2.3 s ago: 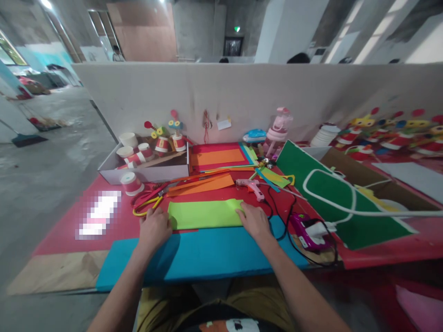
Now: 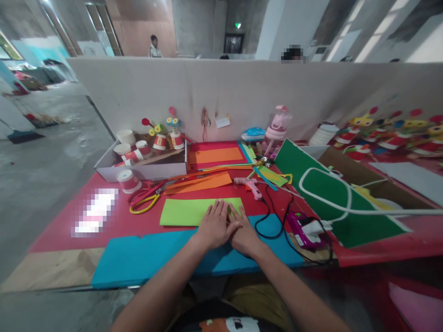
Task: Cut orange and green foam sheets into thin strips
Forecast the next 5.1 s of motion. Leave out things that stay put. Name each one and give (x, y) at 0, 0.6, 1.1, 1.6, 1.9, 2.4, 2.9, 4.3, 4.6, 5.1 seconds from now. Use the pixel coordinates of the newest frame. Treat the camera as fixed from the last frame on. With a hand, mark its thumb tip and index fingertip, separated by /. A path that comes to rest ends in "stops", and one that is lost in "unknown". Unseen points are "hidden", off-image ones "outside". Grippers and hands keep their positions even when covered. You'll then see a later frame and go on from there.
lime green foam sheet: (202, 212) (206, 213) (206, 214) (206, 212) (205, 213) (207, 211) (206, 202) stops
red utility knife: hidden hidden hidden hidden hidden hidden hidden (170, 178) (162, 187) (169, 195)
left hand: (238, 224)/(228, 203) (185, 230)/(179, 206) (199, 208)/(198, 193) (191, 220)/(187, 201) (180, 223)/(176, 204) (184, 223)/(196, 210) (165, 200)/(170, 195) (164, 181)/(169, 174) (156, 191)/(160, 183) (166, 198)/(168, 194)
right hand: (222, 229)/(213, 214) (218, 228)/(213, 211) (197, 212)/(197, 201) (212, 212)/(216, 196) (224, 212)/(227, 196) (199, 229)/(198, 211) (207, 217)/(209, 199) (189, 205)/(196, 189) (190, 204)/(199, 187) (193, 204)/(201, 188)

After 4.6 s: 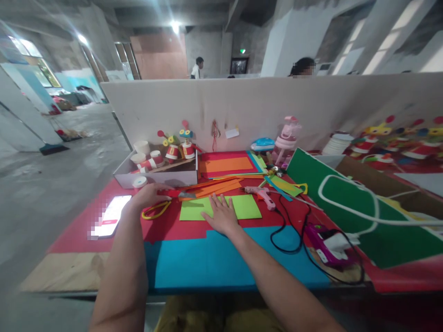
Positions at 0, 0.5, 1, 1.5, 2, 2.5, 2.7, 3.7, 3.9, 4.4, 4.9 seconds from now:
red utility knife: (174, 194) (181, 201) (183, 195) (167, 203) (163, 206) (166, 208) (168, 212) (171, 214) (170, 215) (173, 219) (171, 219)
left hand: (168, 197)/(172, 190) (178, 204)/(180, 201) (182, 199)/(183, 196) (160, 206)/(166, 201) (155, 209)/(163, 203) (161, 211)/(170, 205) (165, 213)/(174, 208) (167, 214)/(176, 211) (168, 215)/(176, 212) stops

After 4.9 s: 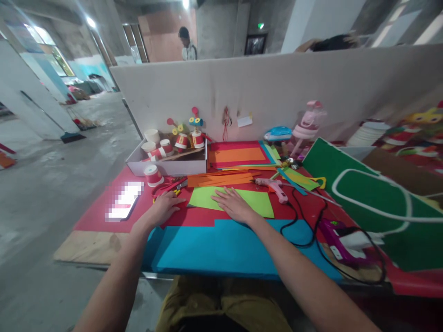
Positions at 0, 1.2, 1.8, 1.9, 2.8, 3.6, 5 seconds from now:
red utility knife: (181, 207) (190, 208) (199, 210) (197, 209) (202, 211) (215, 213) (242, 221)
left hand: (179, 204)/(186, 200) (185, 207)/(192, 203) (190, 209)/(197, 205) (188, 209)/(195, 205) (195, 209)/(199, 206) (204, 211)/(208, 210) (223, 217)/(225, 215)
right hand: (219, 202)/(211, 196) (218, 202)/(210, 196) (216, 203)/(209, 196) (213, 202)/(206, 195) (234, 203)/(227, 195) (234, 202)/(227, 195) (244, 200)/(233, 197)

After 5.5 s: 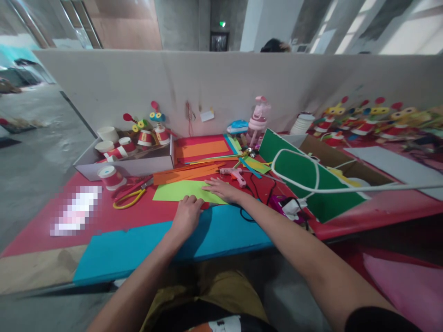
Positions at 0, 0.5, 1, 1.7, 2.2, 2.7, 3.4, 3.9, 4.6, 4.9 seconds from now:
lime green foam sheet: (192, 192) (191, 192) (192, 192) (189, 192) (196, 192) (190, 193) (193, 192) (188, 195) (190, 178) (196, 172)
red utility knife: (205, 207) (212, 207) (210, 206) (122, 204) (122, 204) (134, 181) (126, 190) stops
left hand: (199, 210)/(201, 206) (206, 209)/(207, 206) (200, 207)/(203, 203) (158, 188)/(164, 186) (180, 191)/(187, 181) (142, 202)/(153, 197) (161, 200)/(167, 199) (162, 208)/(166, 212) (174, 201)/(171, 203) (179, 202)/(172, 203)
right hand: (210, 191)/(200, 188) (209, 190)/(200, 189) (210, 191)/(201, 189) (193, 201)/(193, 182) (188, 197)/(193, 185) (177, 209)/(178, 187) (179, 208)/(177, 187) (186, 210)/(187, 199) (180, 183)/(187, 182) (178, 186)/(184, 184)

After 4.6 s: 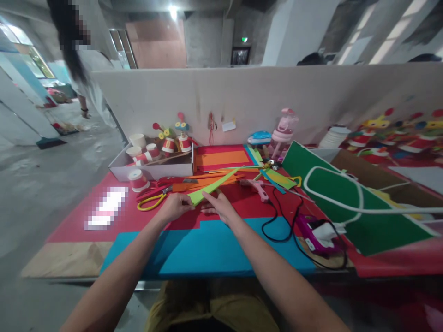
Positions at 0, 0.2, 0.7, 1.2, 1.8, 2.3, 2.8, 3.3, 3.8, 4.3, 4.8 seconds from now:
lime green foam sheet: (211, 186) (217, 181) (212, 192) (206, 196) (196, 210) (205, 208) (203, 204) (203, 209) stops
lime green foam sheet: hidden hidden (213, 182) (215, 168) (218, 182) stops
left hand: (194, 208)/(191, 210) (198, 210)/(191, 211) (195, 202)/(190, 206) (198, 190)/(197, 194) (201, 207)/(201, 189) (191, 220)/(200, 211) (172, 210)/(176, 211) (172, 210)/(168, 213) (169, 210)/(171, 210) stops
right hand: (201, 191)/(207, 191) (199, 194)/(204, 192) (199, 194)/(202, 194) (204, 198)/(203, 196) (200, 198)/(194, 204) (203, 229)/(199, 207) (227, 206)/(226, 210) (229, 207)/(232, 206) (229, 202)/(232, 205) (229, 200)/(232, 203) (229, 202)/(233, 200)

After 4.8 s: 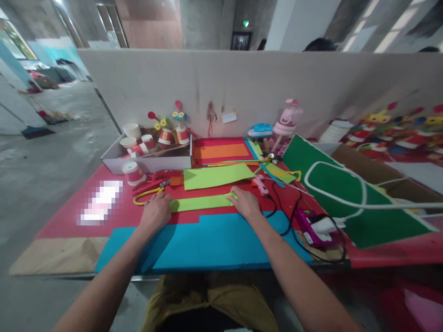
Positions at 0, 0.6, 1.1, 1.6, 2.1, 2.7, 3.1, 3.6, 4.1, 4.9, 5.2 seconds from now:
lime green foam sheet: (202, 203) (204, 202) (204, 202) (206, 201) (210, 197) (205, 202) (213, 195) (210, 194) (209, 195) (205, 197) (218, 200)
left hand: (167, 203)/(170, 203) (167, 203)/(171, 202) (168, 203)/(175, 196) (175, 208)/(198, 207) (177, 210)/(197, 208) (175, 208)/(198, 208) (191, 209)/(202, 203) (164, 221)/(177, 208) (197, 218)/(194, 197) (175, 214)/(177, 198) (179, 204)/(188, 202)
right hand: (229, 196)/(232, 194) (233, 195)/(236, 194) (234, 195)/(237, 191) (233, 195)/(236, 188) (193, 227)/(194, 204) (222, 210)/(223, 193) (189, 209)/(193, 190) (188, 215)/(188, 198) (195, 209)/(192, 198) (220, 195)/(227, 181) (196, 210)/(192, 197)

